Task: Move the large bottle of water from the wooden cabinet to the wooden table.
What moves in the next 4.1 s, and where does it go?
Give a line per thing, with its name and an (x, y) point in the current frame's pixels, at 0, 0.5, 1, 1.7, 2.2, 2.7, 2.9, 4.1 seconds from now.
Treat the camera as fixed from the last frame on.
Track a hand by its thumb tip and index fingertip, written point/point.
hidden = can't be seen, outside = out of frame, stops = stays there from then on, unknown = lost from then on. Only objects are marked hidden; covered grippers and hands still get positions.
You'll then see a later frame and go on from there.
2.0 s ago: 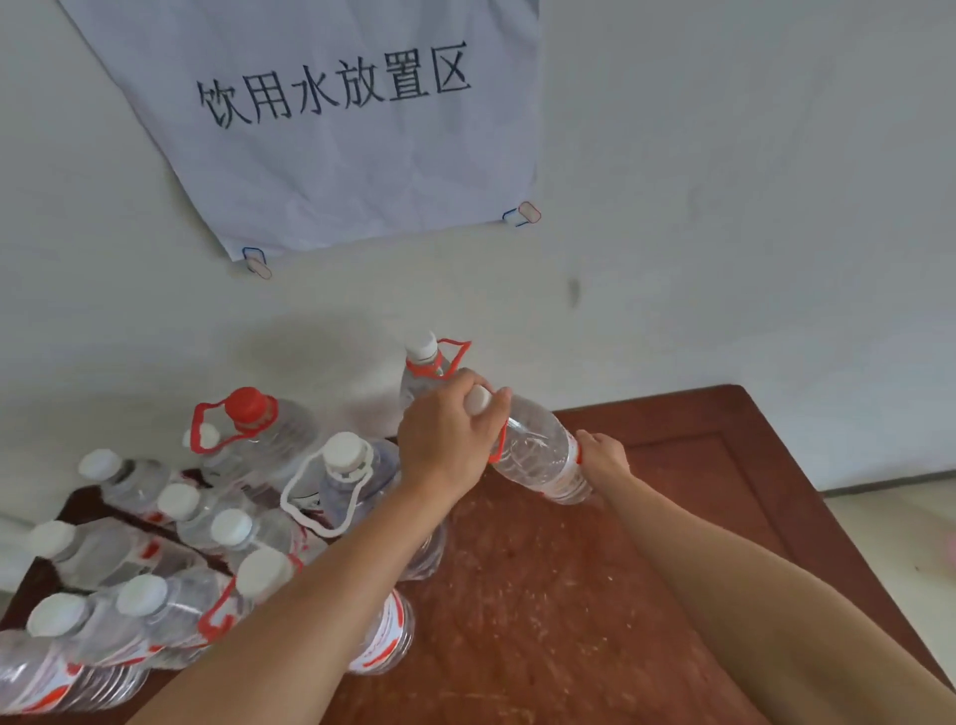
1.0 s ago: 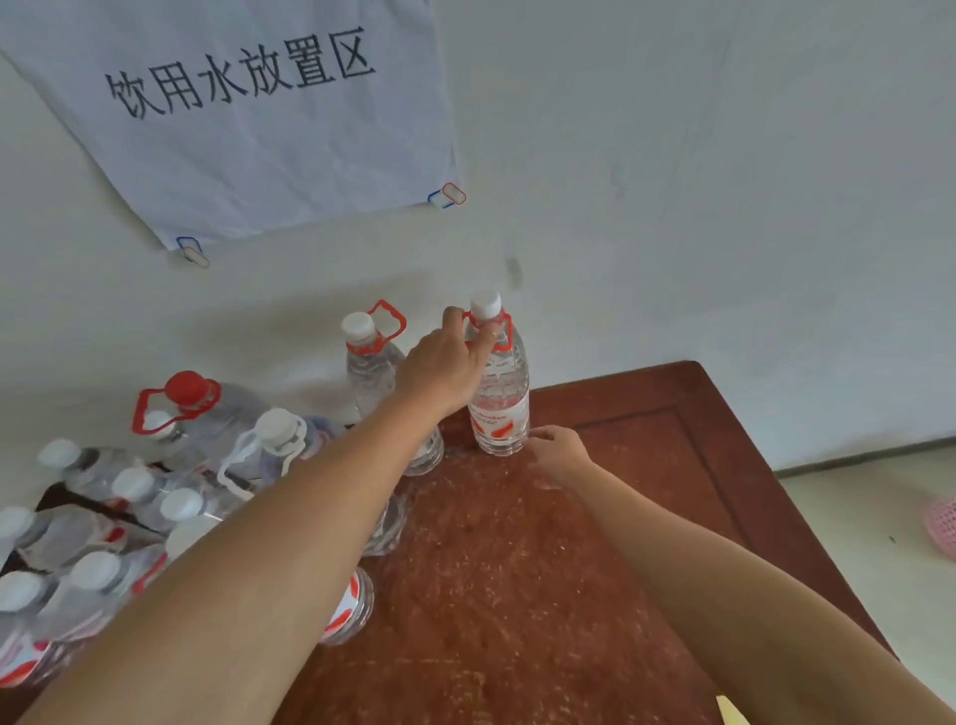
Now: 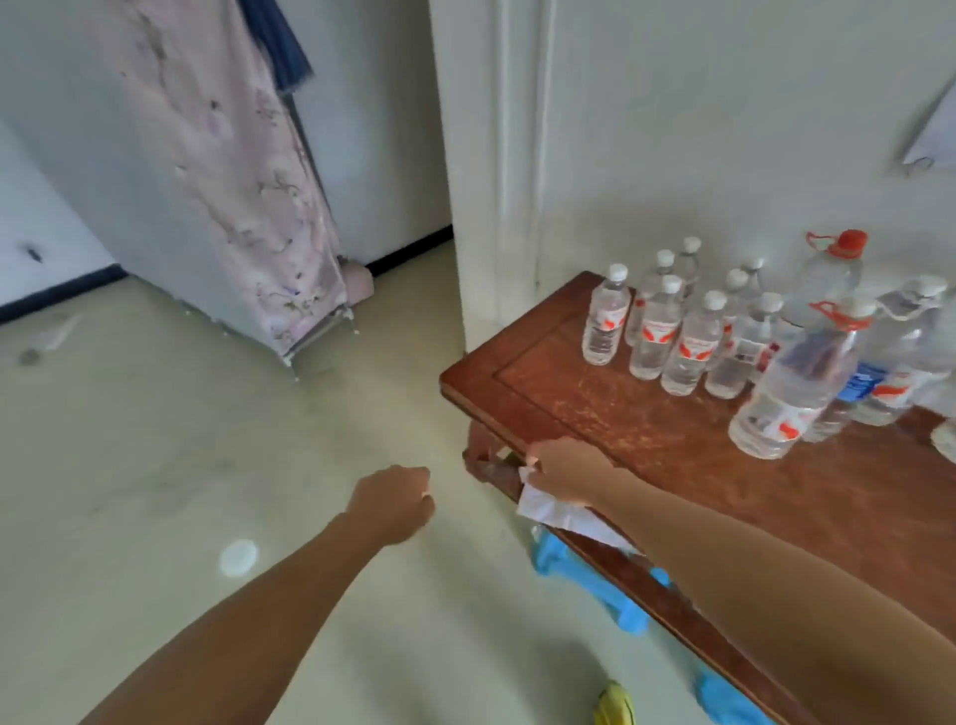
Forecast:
left hand: (429, 492)/(422, 489) outside outside outside outside unknown
right hand: (527, 471)/(529, 464) (135, 530)/(138, 514) outside outside outside outside outside outside

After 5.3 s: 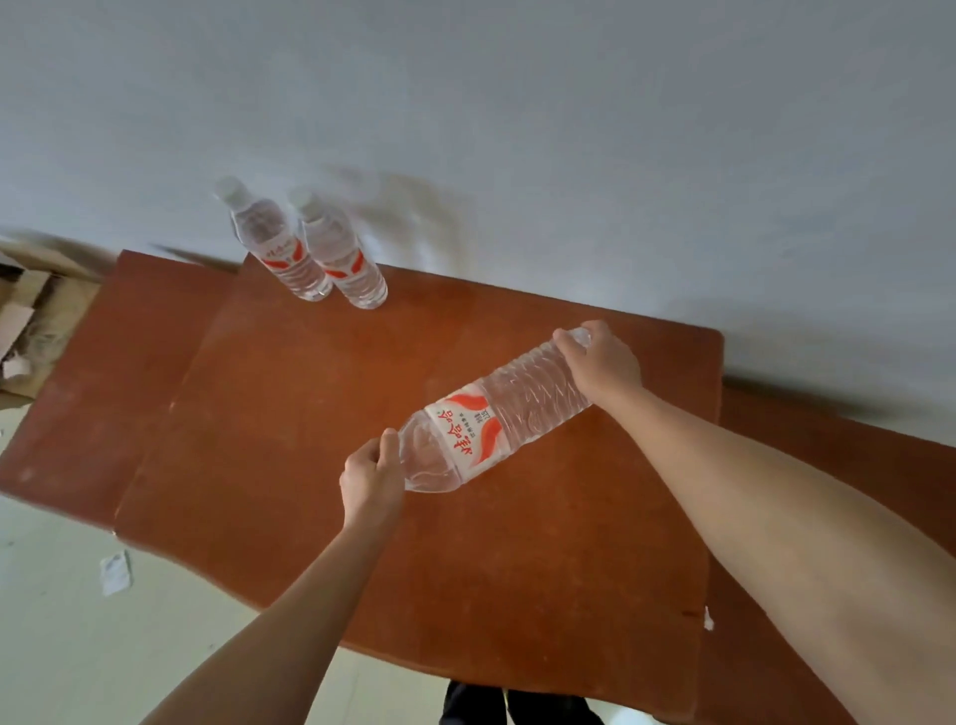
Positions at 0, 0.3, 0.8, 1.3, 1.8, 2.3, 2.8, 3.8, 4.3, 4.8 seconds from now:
large clear water bottle with red handle: (490, 414) (500, 429) (418, 568) outside outside outside outside hidden hidden hidden
left hand: (387, 435)/(399, 468) (396, 453)/(415, 484) (215, 719)/(251, 717) outside unknown
right hand: (559, 328)/(585, 324) (559, 339)/(583, 332) (435, 525)/(469, 493) outside outside unknown

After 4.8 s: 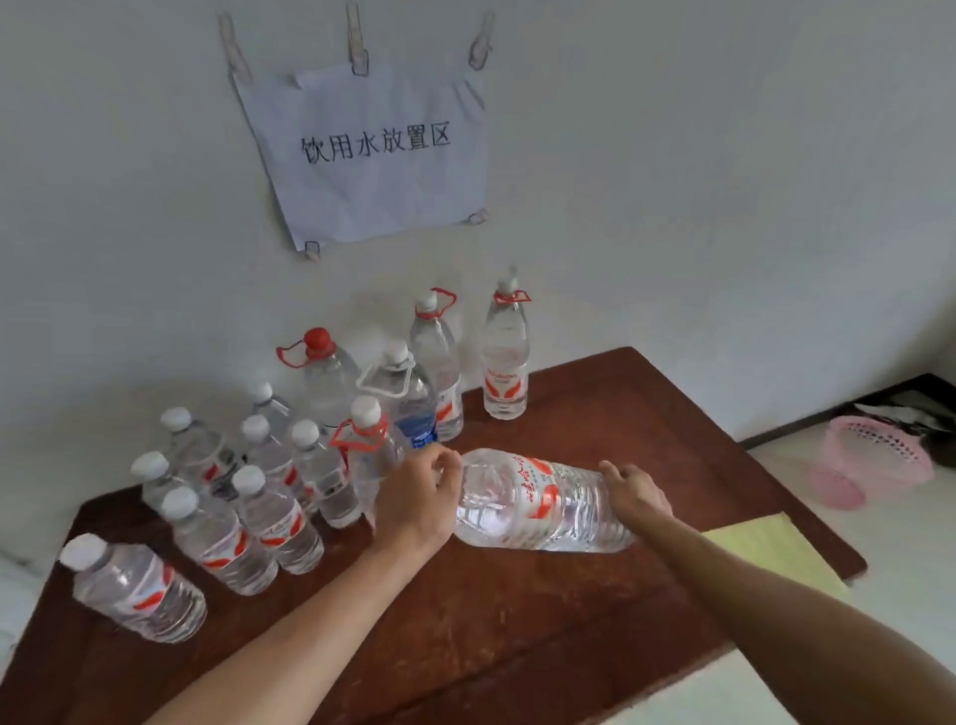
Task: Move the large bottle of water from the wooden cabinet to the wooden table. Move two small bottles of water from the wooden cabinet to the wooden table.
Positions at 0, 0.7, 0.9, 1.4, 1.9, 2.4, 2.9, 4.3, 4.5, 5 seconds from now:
large clear water bottle with red handle: (538, 504) (471, 465) (484, 457) (479, 439) (485, 396) (485, 396) hidden hidden hidden hidden
left hand: (455, 450)/(461, 471) (458, 325)/(451, 342) (494, 311)/(481, 329) (521, 296)/(506, 307) (437, 367)/(420, 361) outside unknown
right hand: (606, 461)/(611, 479) (512, 401)/(511, 425) (515, 399)/(515, 420) (535, 418)/(524, 422) (513, 487)/(510, 469) outside unknown

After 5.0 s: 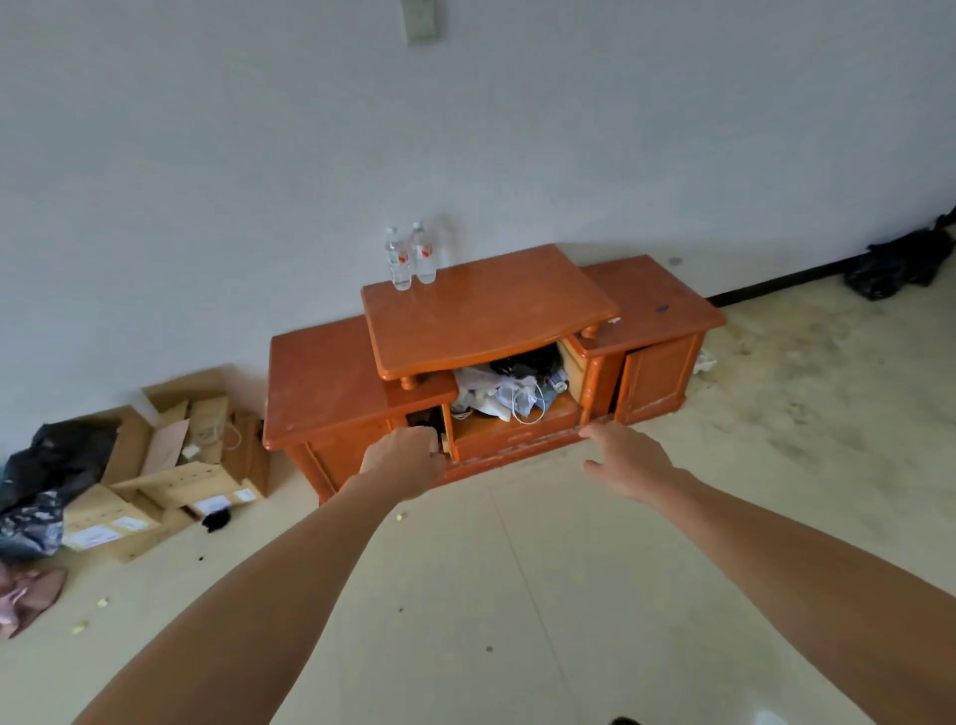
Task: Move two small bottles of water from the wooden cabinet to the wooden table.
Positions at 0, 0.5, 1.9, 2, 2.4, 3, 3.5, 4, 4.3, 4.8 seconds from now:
small water bottle with red and white label: (399, 260) (399, 260) (393, 256) (391, 259) (390, 276) (361, 357) (346, 629) outside hidden hidden
small water bottle with red and white label: (423, 254) (423, 254) (419, 246) (421, 247) (431, 252) (378, 304) (290, 500) outside outside hidden
left hand: (437, 451)/(435, 450) (445, 293)/(442, 298) (383, 234)/(377, 235) (382, 241)/(373, 243) (380, 250)/(371, 253) (349, 329)/(340, 336) (304, 600)/(294, 639) outside unknown
right hand: (585, 458)/(583, 428) (533, 291)/(530, 279) (414, 227)/(418, 224) (416, 229)/(424, 227) (423, 230)/(431, 228) (358, 278)/(360, 280) (248, 483)/(236, 481) outside unknown

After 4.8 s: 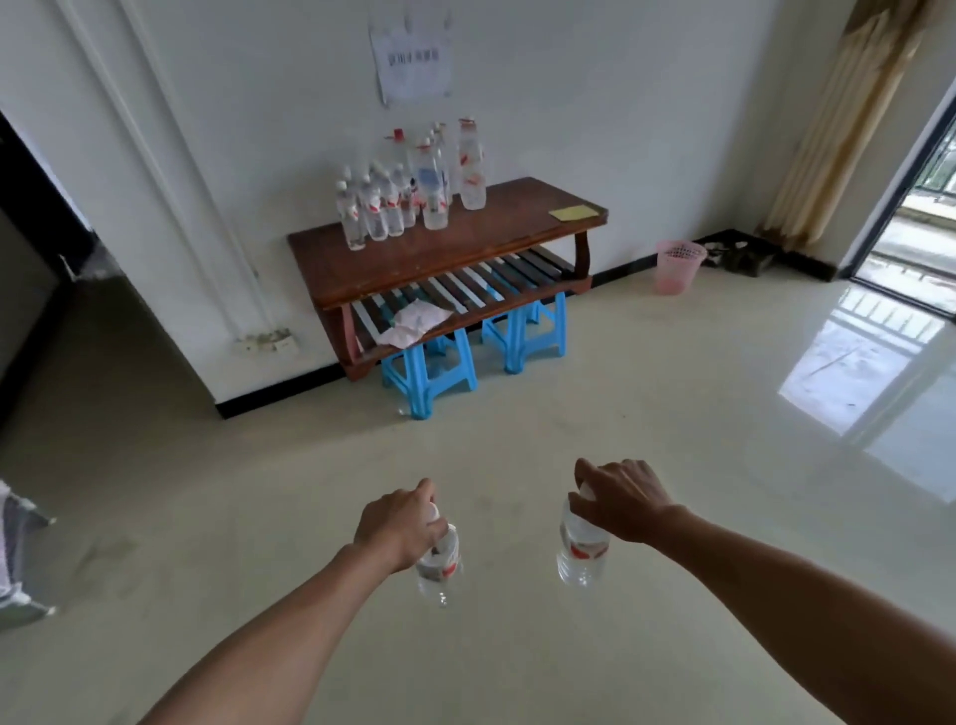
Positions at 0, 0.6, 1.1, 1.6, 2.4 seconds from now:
small water bottle with red and white label: (438, 558) (448, 313) (452, 219) (460, 171) (468, 172)
small water bottle with red and white label: (583, 543) (525, 314) (506, 218) (500, 173) (493, 165)
left hand: (444, 516)/(428, 508) (450, 286)/(438, 286) (454, 195)/(444, 197) (464, 155)/(455, 158) (467, 158)/(460, 157)
right hand: (568, 491)/(585, 479) (517, 285)/(528, 284) (502, 194)/(511, 194) (500, 150)/(508, 154) (485, 152)/(489, 154)

